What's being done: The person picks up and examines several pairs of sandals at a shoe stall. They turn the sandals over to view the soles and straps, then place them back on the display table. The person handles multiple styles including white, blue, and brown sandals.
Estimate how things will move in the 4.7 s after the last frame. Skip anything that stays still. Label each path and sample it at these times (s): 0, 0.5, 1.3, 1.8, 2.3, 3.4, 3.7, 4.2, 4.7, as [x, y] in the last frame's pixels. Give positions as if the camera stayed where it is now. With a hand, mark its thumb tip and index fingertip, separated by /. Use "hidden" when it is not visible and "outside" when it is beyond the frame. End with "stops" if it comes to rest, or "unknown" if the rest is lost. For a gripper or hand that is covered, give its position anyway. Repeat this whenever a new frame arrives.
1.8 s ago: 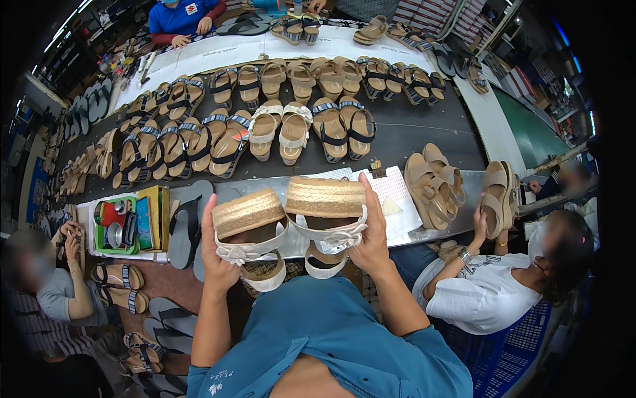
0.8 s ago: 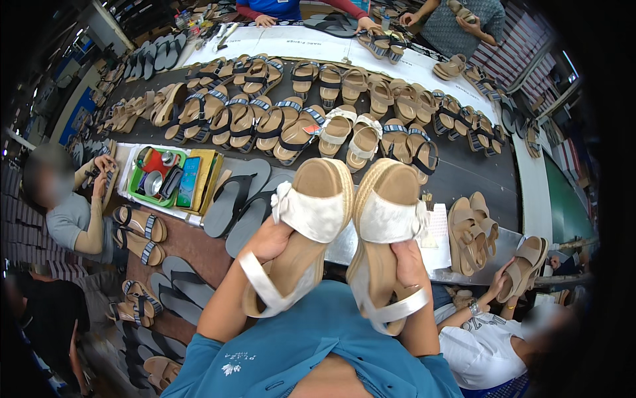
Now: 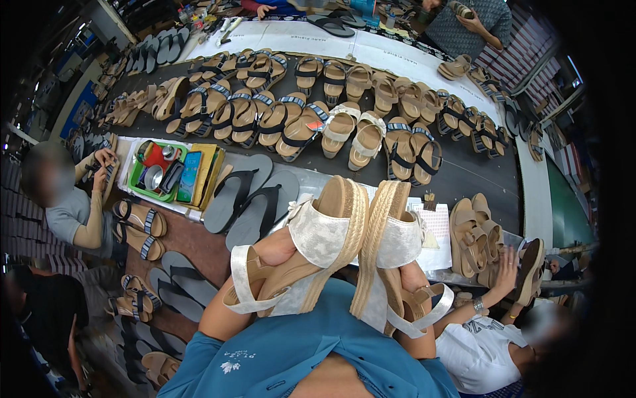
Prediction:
white flower wedge sandal (left foot): [303, 249] [303, 250] [298, 249] [251, 248] [254, 249] [260, 258] [284, 259] [294, 247] [289, 238]
white flower wedge sandal (right foot): [393, 254] [389, 257] [374, 252] [335, 213] stops
left hand: [321, 230]/[334, 217] [311, 236]/[318, 214] [295, 234]/[301, 198] [262, 239]/[253, 217] [264, 240]/[254, 214] [262, 250]/[253, 218] [275, 255]/[262, 219] [281, 253]/[258, 222] [270, 245]/[245, 218]
right hand: [389, 244]/[374, 241] [388, 248]/[376, 241] [370, 248]/[363, 236] [357, 241]/[359, 231] [361, 249]/[366, 243] [360, 245]/[364, 244] [365, 242]/[366, 242] [328, 249]/[330, 241] [316, 262]/[319, 226]

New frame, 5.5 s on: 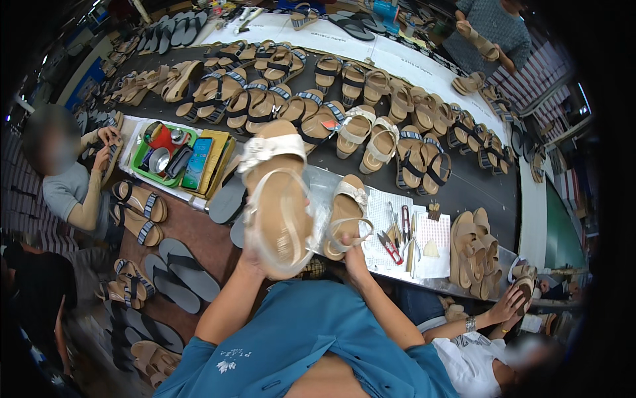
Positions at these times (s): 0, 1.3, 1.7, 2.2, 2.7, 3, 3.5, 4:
white flower wedge sandal (left foot): [276, 199] [279, 145] [327, 111] [354, 72] [322, 32] stops
white flower wedge sandal (right foot): [346, 216] [356, 161] [399, 117] [372, 56] [340, 36] stops
blue striped wedge sandal (left foot): [492, 151] [492, 151] [492, 151] [492, 151] [492, 151] [492, 151] [492, 151] [506, 165]
blue striped wedge sandal (right foot): [505, 157] [505, 157] [505, 157] [505, 157] [505, 157] [505, 157] [502, 155] [519, 188]
left hand: [253, 197]/[285, 186] [297, 165]/[329, 145] [329, 141]/[336, 118] [333, 228]/[331, 209] [324, 233]/[322, 215] [317, 227]/[316, 210] [312, 228]/[311, 211] [332, 212]/[331, 199]
right hand: [342, 235]/[347, 223] [387, 202]/[384, 159] [360, 182]/[426, 153] [370, 67]/[379, 46] [309, 116]/[306, 104] [446, 129]/[447, 128] [499, 168]/[500, 162] [524, 167]/[525, 161]

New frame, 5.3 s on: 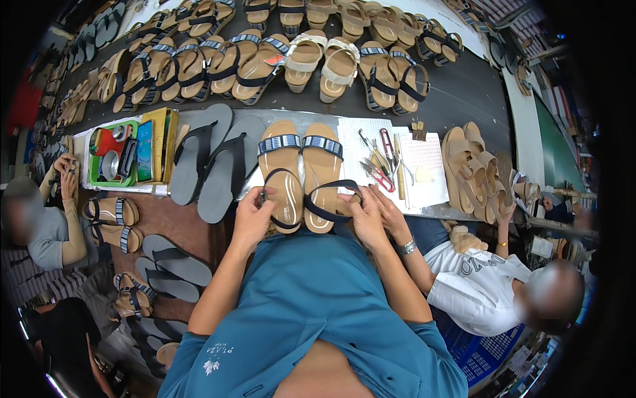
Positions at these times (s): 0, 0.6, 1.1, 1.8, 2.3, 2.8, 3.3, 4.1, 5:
blue striped wedge sandal (left foot): [281, 174] [283, 165] [284, 157] [277, 151] [333, 157] [325, 162] [307, 138] [256, 154] [299, 159]
blue striped wedge sandal (right foot): [322, 177] [310, 168] [310, 168] [310, 168] [310, 168] [310, 168] [310, 168] [310, 168] [418, 152]
left hand: [274, 201]/[273, 191] [269, 215]/[266, 207] [261, 209]/[258, 199] [255, 200]/[248, 185] [290, 257]/[303, 222] [282, 235]/[289, 212] [306, 231]/[268, 154] [224, 196]/[273, 161] [282, 196]/[278, 176]
right hand: [350, 203]/[346, 185] [337, 199]/[349, 165] [324, 219]/[317, 166] [295, 245]/[324, 162] [386, 175]/[314, 166] [383, 182]/[312, 172] [316, 216]/[306, 178] [359, 218]/[366, 177] [401, 175]/[379, 162]

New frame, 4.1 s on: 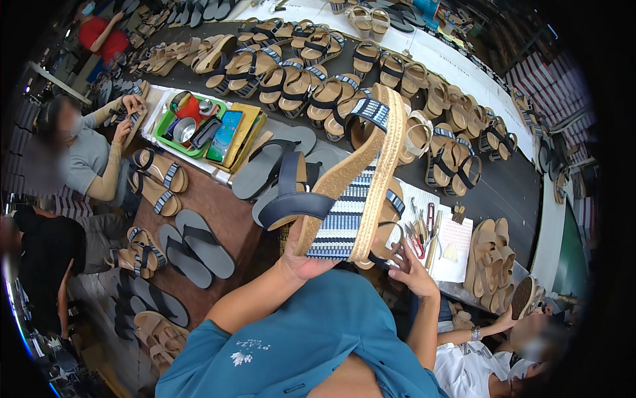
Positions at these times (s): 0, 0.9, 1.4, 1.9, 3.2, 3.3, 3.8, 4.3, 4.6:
blue striped wedge sandal (left foot): [348, 184] [361, 204] [389, 185] stops
blue striped wedge sandal (right foot): [389, 219] [476, 226] [482, 218] [477, 215] [427, 215] [402, 213] [405, 210] [428, 241] [429, 238]
left hand: [308, 206]/[353, 196] [334, 229]/[335, 211] [356, 234]/[365, 221] [416, 291]/[423, 262] [353, 235]/[384, 229] [336, 222]/[386, 228] [339, 219]/[394, 232] [336, 230]/[393, 239] [268, 212]/[373, 217]
right hand: [390, 272]/[406, 240] [440, 245]/[427, 229] [437, 269]/[432, 245] [435, 264]/[427, 227] [420, 262]/[431, 218] [430, 265]/[431, 227] [434, 255]/[429, 233] [429, 237]/[444, 210] [423, 230]/[423, 222]

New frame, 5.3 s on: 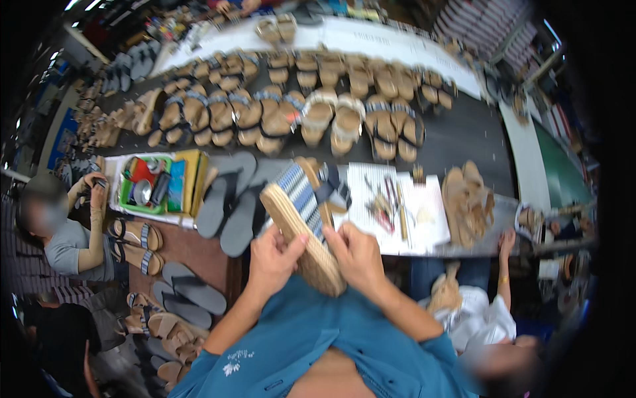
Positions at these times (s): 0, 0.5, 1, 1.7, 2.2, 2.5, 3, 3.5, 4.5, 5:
blue striped wedge sandal (right foot): [308, 224] [310, 225] [304, 225] [314, 222] [300, 223] [278, 220] [255, 217] [256, 213] [261, 203] [255, 206]
small metal nippers: [407, 207] [407, 207] [407, 207] [407, 207] [407, 207] [407, 207] [407, 207] [404, 205] [390, 197] [331, 206]
left hand: [304, 236]/[300, 228] [310, 251]/[304, 235] [303, 243]/[300, 230] [323, 255]/[306, 235] [299, 245]/[293, 227] [253, 239]/[257, 225] [230, 255]/[234, 217] [251, 244]/[255, 223] [273, 234]/[274, 216] [270, 236]/[271, 214]
right hand: [327, 237]/[337, 247] [341, 225]/[334, 249] [338, 272]/[333, 249] [351, 261]/[354, 257] [381, 246]/[387, 248] [366, 258]/[370, 258] [400, 209]/[403, 209] [374, 193]/[383, 195] [404, 195]/[397, 200] [329, 215]/[357, 222]

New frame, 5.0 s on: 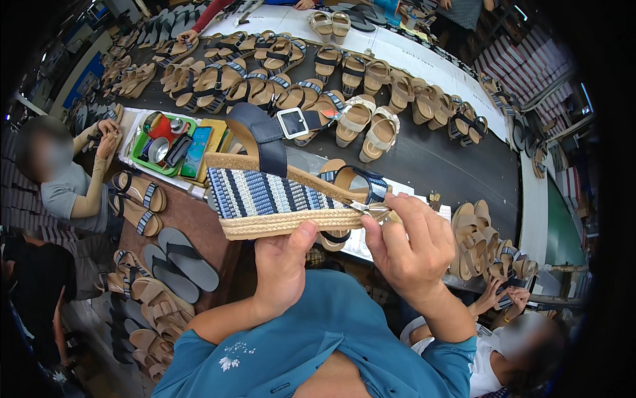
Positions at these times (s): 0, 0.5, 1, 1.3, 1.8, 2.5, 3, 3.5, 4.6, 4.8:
blue striped wedge sandal (right foot): [293, 191] [282, 195] [275, 186] [278, 184] [275, 183] [272, 193] [267, 191] [261, 188] [321, 200] [329, 210]
small metal nippers: [374, 210] [360, 215] [362, 203] [357, 203] [391, 210] [377, 208] [346, 208] [389, 220] hidden hidden
left hand: [303, 225]/[307, 204] [299, 230]/[300, 208] [287, 222]/[290, 201] [290, 221]/[292, 201] [281, 219]/[286, 200] [283, 229]/[280, 206] [283, 226]/[283, 205] [267, 220]/[275, 207] [319, 235]/[322, 224] [326, 235]/[329, 218]
right hand: [368, 218]/[393, 231] [350, 231]/[380, 238] [361, 213]/[389, 222] [353, 214]/[381, 221] [383, 217]/[407, 222] [367, 213]/[397, 221] [339, 216]/[365, 224] [393, 212]/[399, 223] [415, 212]/[413, 213] [427, 193]/[428, 189]

